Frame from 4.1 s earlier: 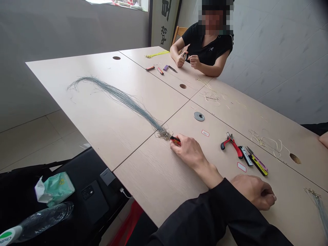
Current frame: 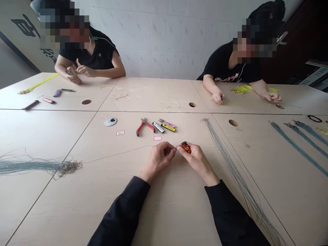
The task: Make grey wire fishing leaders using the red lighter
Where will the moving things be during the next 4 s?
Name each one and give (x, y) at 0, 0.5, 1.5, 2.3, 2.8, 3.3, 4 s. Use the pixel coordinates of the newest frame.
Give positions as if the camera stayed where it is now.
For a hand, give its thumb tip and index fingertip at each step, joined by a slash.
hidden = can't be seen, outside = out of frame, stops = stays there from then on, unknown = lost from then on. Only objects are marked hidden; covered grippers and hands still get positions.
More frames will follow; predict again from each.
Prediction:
red lighter: (186, 147) (185, 147) (184, 149) (183, 149) (183, 149) (183, 148) (179, 150)
right hand: (177, 147)/(177, 152) (177, 148)/(179, 154) (175, 148)/(173, 150) (175, 148)/(174, 151) (175, 148)/(174, 151) (175, 149)/(175, 152) (179, 142)/(184, 158)

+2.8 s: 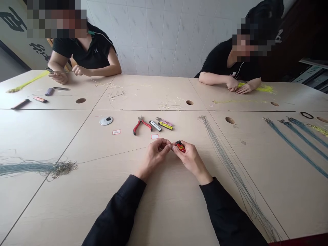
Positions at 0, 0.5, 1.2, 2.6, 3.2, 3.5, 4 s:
right hand: (172, 146)/(172, 149) (172, 147)/(172, 149) (176, 140)/(181, 155) stops

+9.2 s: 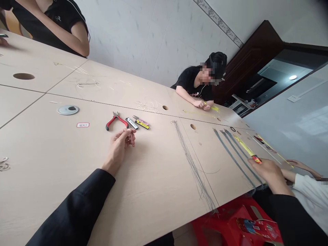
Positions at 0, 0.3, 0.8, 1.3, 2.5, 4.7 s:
red lighter: (256, 159) (200, 154) (191, 152) (190, 152) (190, 152) (220, 153)
grey wire leader: (192, 146) (194, 155) (186, 155) (186, 156) (186, 156) (210, 156)
right hand: (241, 157)/(250, 163) (197, 155)/(200, 159) (188, 156)/(192, 158) (189, 156)/(192, 158) (188, 155)/(192, 157) (215, 154)/(214, 153)

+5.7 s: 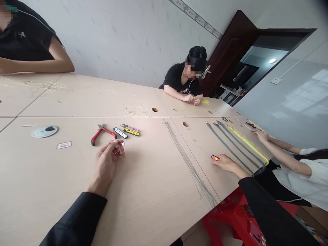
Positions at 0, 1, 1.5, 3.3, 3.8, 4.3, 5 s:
red lighter: (216, 159) (143, 171) (47, 188) (66, 170) (152, 145) (150, 152) (149, 152)
grey wire leader: hidden hidden hidden (2, 206) (84, 171) (83, 174) (83, 174)
left hand: (118, 141)/(122, 143) (120, 145)/(124, 146) (124, 150)/(126, 152) unknown

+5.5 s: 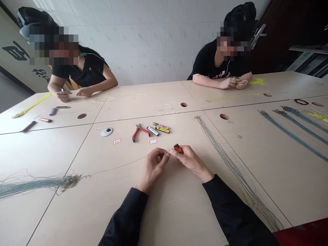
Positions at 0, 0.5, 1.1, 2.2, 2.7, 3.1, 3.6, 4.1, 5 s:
red lighter: (178, 148) (178, 150) (178, 149) (177, 150) (178, 150) (178, 150) (206, 136) (177, 151) (178, 149)
left hand: (168, 154)/(168, 157) (167, 152)/(167, 155) (168, 153)/(168, 155) (167, 154)/(167, 156) (167, 153)/(167, 155) (167, 153)/(166, 154) (162, 151)/(164, 150) (167, 152)/(170, 153) (169, 153)/(168, 157)
right hand: (171, 151)/(181, 156) (170, 153)/(176, 157) (170, 154)/(176, 158) (170, 155)/(174, 158) (170, 152)/(172, 158) (169, 154)/(172, 158) (195, 136)/(194, 138) (170, 153)/(170, 160) (170, 152)/(173, 158)

